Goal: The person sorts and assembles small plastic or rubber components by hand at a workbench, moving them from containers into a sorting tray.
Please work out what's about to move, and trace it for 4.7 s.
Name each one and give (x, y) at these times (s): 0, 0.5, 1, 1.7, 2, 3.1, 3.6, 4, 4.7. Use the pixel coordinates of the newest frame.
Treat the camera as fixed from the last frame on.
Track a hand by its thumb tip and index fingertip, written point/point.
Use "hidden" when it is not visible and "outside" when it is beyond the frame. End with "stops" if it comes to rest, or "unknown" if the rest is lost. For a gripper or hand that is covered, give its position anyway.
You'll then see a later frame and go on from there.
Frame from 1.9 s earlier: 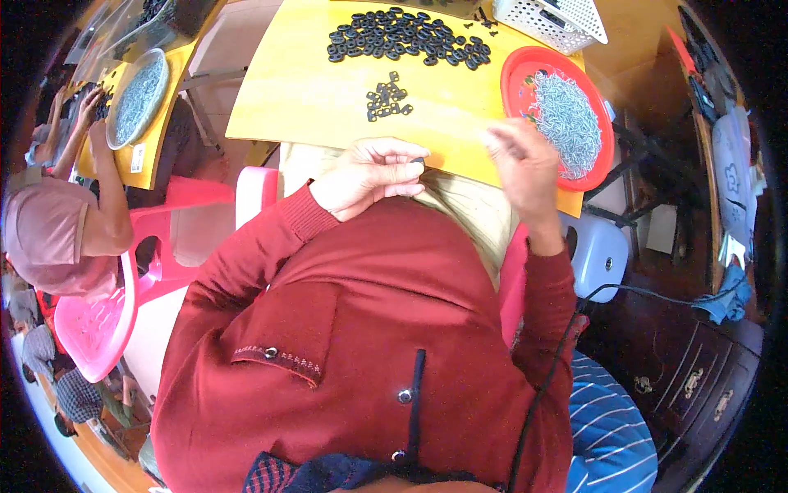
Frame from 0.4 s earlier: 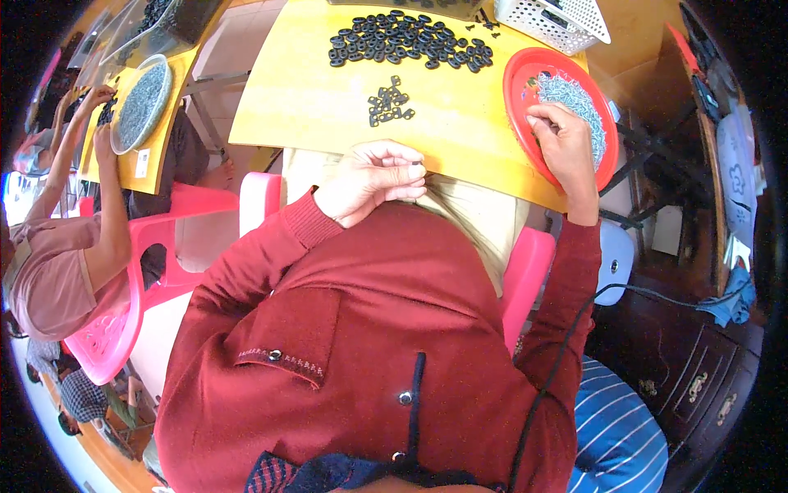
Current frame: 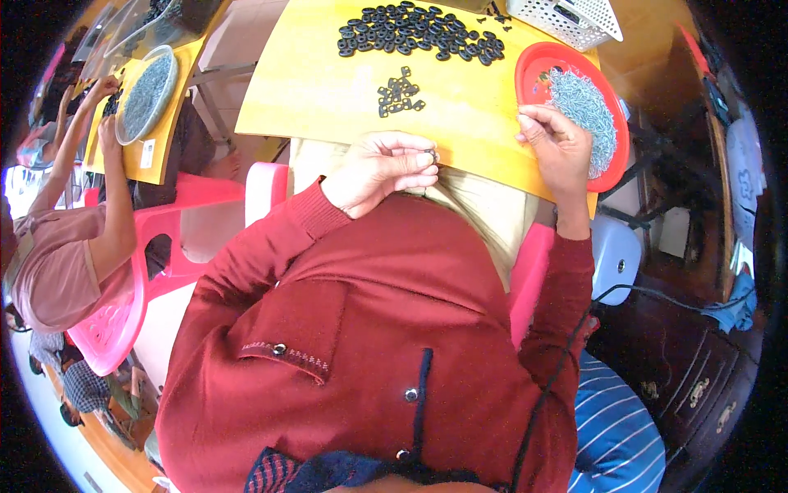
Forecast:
left hand: (422, 157)/(431, 147) (428, 154)/(431, 150) (430, 154)/(443, 153) stops
right hand: (525, 120)/(522, 114) (472, 144)/(466, 136) (450, 156)/(443, 153) (451, 153)/(443, 153) (453, 153)/(443, 156) (453, 153)/(450, 146) (455, 157)/(456, 148) (547, 115)/(551, 110) (450, 166)/(444, 153)

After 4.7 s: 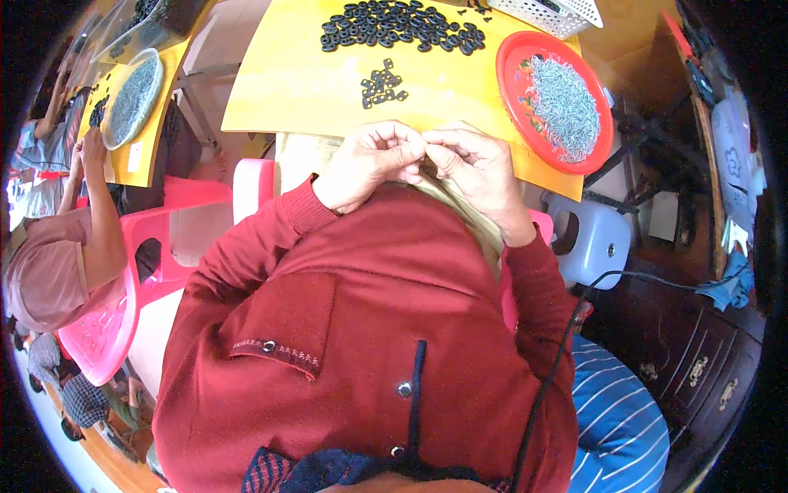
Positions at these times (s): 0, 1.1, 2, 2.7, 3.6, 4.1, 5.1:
left hand: (417, 146)/(422, 147) (407, 137)/(420, 127) (408, 140)/(420, 130) unknown
right hand: (434, 152)/(427, 140) (440, 139)/(434, 139) (437, 140)/(433, 141) (433, 141)/(431, 144) (435, 142)/(429, 147) (436, 140)/(428, 147) (447, 134)/(437, 136)

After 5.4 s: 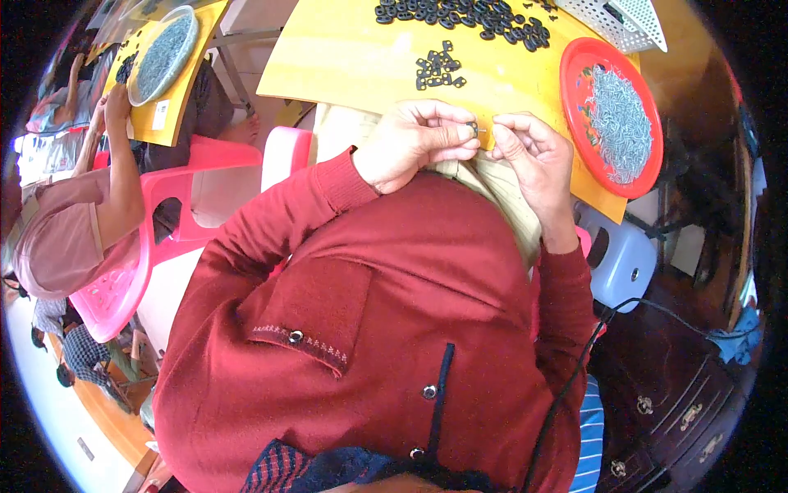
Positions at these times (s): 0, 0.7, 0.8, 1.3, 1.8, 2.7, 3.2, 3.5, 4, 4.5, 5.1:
black oval plastic cap: hidden (486, 43) (488, 53) (495, 62) (503, 73) (506, 80) (508, 83) (516, 85) (519, 99) (513, 104) (503, 112)
right hand: (500, 129)/(494, 125) (496, 54)/(499, 41) (496, 59)/(495, 48) (500, 66)/(505, 59) (507, 79)/(511, 75) (517, 90)/(513, 81) (516, 89)/(510, 75) (520, 93)/(515, 77) (518, 112)/(515, 94) (511, 117)/(506, 95) (504, 121)/(500, 101)

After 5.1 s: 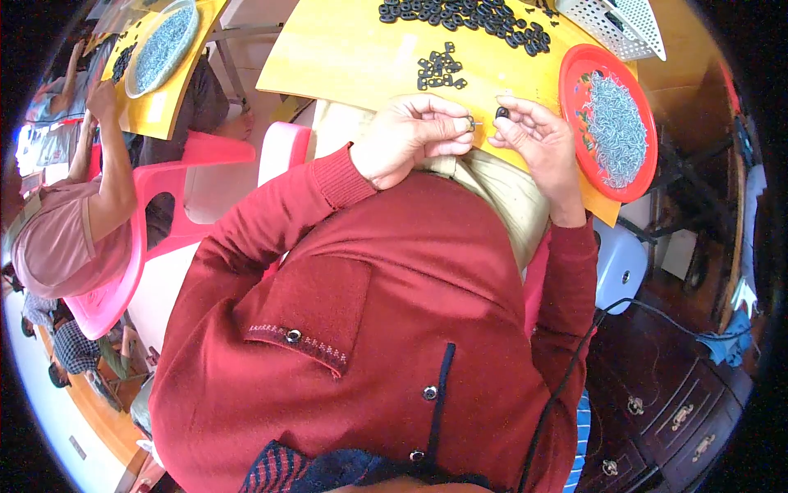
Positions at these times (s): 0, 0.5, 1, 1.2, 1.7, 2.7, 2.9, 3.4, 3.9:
black oval plastic cap: (502, 113) (491, 121) (488, 123) (487, 124) (481, 127) stops
right hand: (503, 123)/(499, 102) (492, 133)/(489, 113) (490, 137)/(486, 113) (489, 138)/(485, 113) (484, 141)/(478, 116) unknown

